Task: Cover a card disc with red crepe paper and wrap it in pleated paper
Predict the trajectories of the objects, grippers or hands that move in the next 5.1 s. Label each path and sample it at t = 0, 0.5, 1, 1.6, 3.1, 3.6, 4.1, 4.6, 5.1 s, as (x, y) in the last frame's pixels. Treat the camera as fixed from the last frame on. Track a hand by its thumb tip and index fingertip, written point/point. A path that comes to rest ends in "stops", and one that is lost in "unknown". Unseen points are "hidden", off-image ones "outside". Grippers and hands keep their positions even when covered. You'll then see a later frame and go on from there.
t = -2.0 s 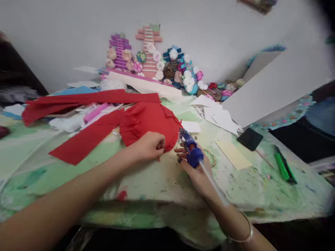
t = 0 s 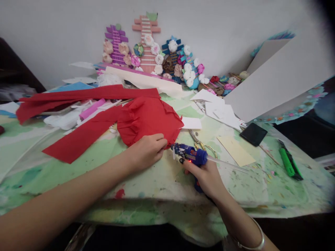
blue hot glue gun: (193, 155) (201, 154) (207, 155) (208, 155) (211, 155) (210, 155) (209, 155) (209, 156) (212, 155)
left hand: (162, 148)/(162, 153) (163, 153)/(163, 157) (157, 158)/(168, 157) (158, 158)/(166, 157) (156, 143)/(157, 143) (127, 137)/(134, 137) (147, 149)/(154, 149) (145, 145)/(148, 149) (101, 127)/(104, 129)
right hand: (184, 160)/(187, 170) (191, 159)/(193, 170) (195, 158)/(194, 169) (195, 159)/(194, 170) (197, 158)/(194, 163) (197, 157)/(194, 161) (197, 157)/(194, 163) stops

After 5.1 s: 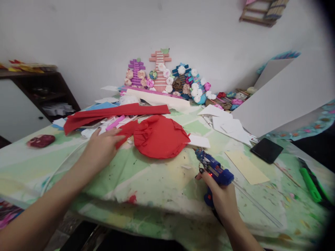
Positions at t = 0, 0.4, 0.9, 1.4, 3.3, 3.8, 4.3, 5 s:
red crepe-covered card disc with white handle: (161, 137) (161, 137) (161, 137) (161, 138) (199, 104) (258, 94) (176, 106) (163, 161)
blue hot glue gun: (215, 169) (227, 168) (253, 167) (250, 169) (259, 171) stops
left hand: (122, 139)/(124, 141) (112, 134)/(114, 131) (127, 124)/(128, 123) (148, 119)/(149, 118) unknown
right hand: (202, 171)/(200, 178) (213, 170)/(215, 174) (246, 174)/(254, 177) (253, 176)/(257, 168) (208, 126)/(219, 122) (234, 117)/(239, 125) (185, 133)/(195, 129) (185, 140)/(188, 134)

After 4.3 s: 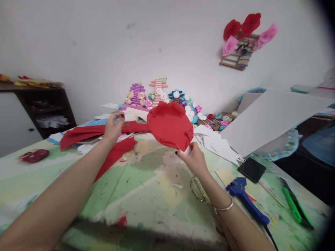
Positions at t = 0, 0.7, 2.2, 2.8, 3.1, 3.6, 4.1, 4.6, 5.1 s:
red crepe-covered card disc with white handle: (170, 126) (155, 179) (154, 181) (152, 185) (151, 185) (150, 188) stops
gold-handled scissors: (198, 186) (198, 186) (198, 186) (198, 186) (198, 186) (198, 186) (197, 179) (199, 173) (196, 181)
left hand: (125, 114)/(124, 116) (150, 153)/(158, 140) (162, 153)/(160, 141) (163, 152)/(161, 147) (163, 153)/(163, 143) (170, 159)/(177, 146) (169, 164)/(167, 161) (170, 153)/(172, 153) (170, 153)/(172, 155)
right hand: (177, 151)/(186, 148) (177, 158)/(180, 152) (182, 148)/(181, 148) (180, 149)/(177, 147) (179, 149)/(175, 147) (177, 151)/(175, 150) (198, 185)/(203, 185) (201, 178)/(202, 172) (196, 187)/(198, 179)

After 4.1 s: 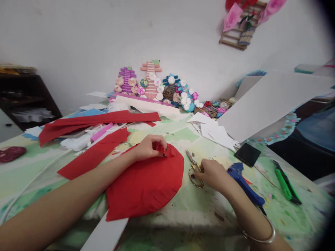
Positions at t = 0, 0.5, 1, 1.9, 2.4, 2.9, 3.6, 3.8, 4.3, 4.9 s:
gold-handled scissors: (195, 167) (198, 162) (195, 170) (188, 162) (190, 160) (186, 158) stops
left hand: (166, 154)/(164, 152) (166, 143)/(169, 143) (167, 143)/(169, 145) (167, 144)/(169, 145) (167, 142)/(168, 144) (168, 146)/(171, 147) (169, 159)/(171, 162) (170, 160)/(172, 164) (170, 159)/(172, 162) (171, 160)/(174, 161)
right hand: (196, 173)/(201, 173) (200, 166)/(200, 160) (195, 176)/(197, 168) (193, 167)/(195, 164) (195, 166)/(192, 157) (191, 161)/(188, 154) (192, 160)/(189, 150) stops

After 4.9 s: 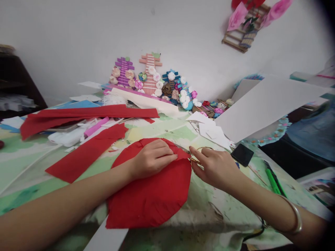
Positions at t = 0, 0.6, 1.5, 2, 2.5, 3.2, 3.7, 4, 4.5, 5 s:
red crepe-covered card disc with white handle: (151, 183) (151, 184) (151, 189) (151, 190) (149, 190) (147, 195) (147, 196) (147, 195) stops
gold-handled scissors: (191, 155) (191, 155) (191, 153) (191, 153) (188, 150) (185, 148) (186, 152) (185, 151) (183, 151) (181, 150)
small red crepe paper offcut: hidden hidden (184, 164) (177, 139) (178, 135) (174, 131) (183, 137) (186, 147) (184, 148) (182, 138)
left hand: (175, 160)/(179, 161) (168, 155)/(179, 142) (171, 155)/(175, 157) (172, 142)/(171, 143) (173, 138)/(171, 141) (172, 135)/(170, 137) (155, 155)/(163, 143) (152, 138)/(162, 138) (167, 155)/(171, 144) (168, 143)/(168, 145)
right hand: (194, 160)/(190, 149) (195, 160)/(190, 149) (198, 162)/(189, 150) (194, 156)/(186, 149) (192, 154)/(188, 148) (189, 152)/(180, 143) (187, 151)/(185, 149) (186, 154)/(185, 151) (181, 157)/(172, 147) (181, 151)/(179, 152)

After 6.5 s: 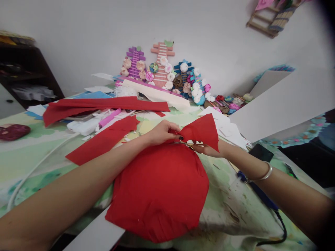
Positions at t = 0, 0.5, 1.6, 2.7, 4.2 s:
red crepe-covered card disc with white handle: (160, 190) (160, 190) (161, 194) (159, 190) (158, 182)
blue hot glue gun: (245, 178) (245, 178) (245, 178) (245, 178) (277, 171)
gold-handled scissors: (192, 144) (187, 143) (186, 141) (198, 133) (204, 148)
small red crepe paper offcut: (200, 131) (197, 131) (197, 123) (156, 102) (155, 123)
left hand: (183, 139)/(183, 140) (178, 132)/(178, 134) (180, 130)/(177, 132) (143, 106)/(145, 106) (178, 143)/(177, 143)
right hand: (191, 147)/(184, 141) (192, 145)/(179, 137) (189, 143)/(176, 137) (200, 138)/(196, 133) (271, 181)/(278, 176)

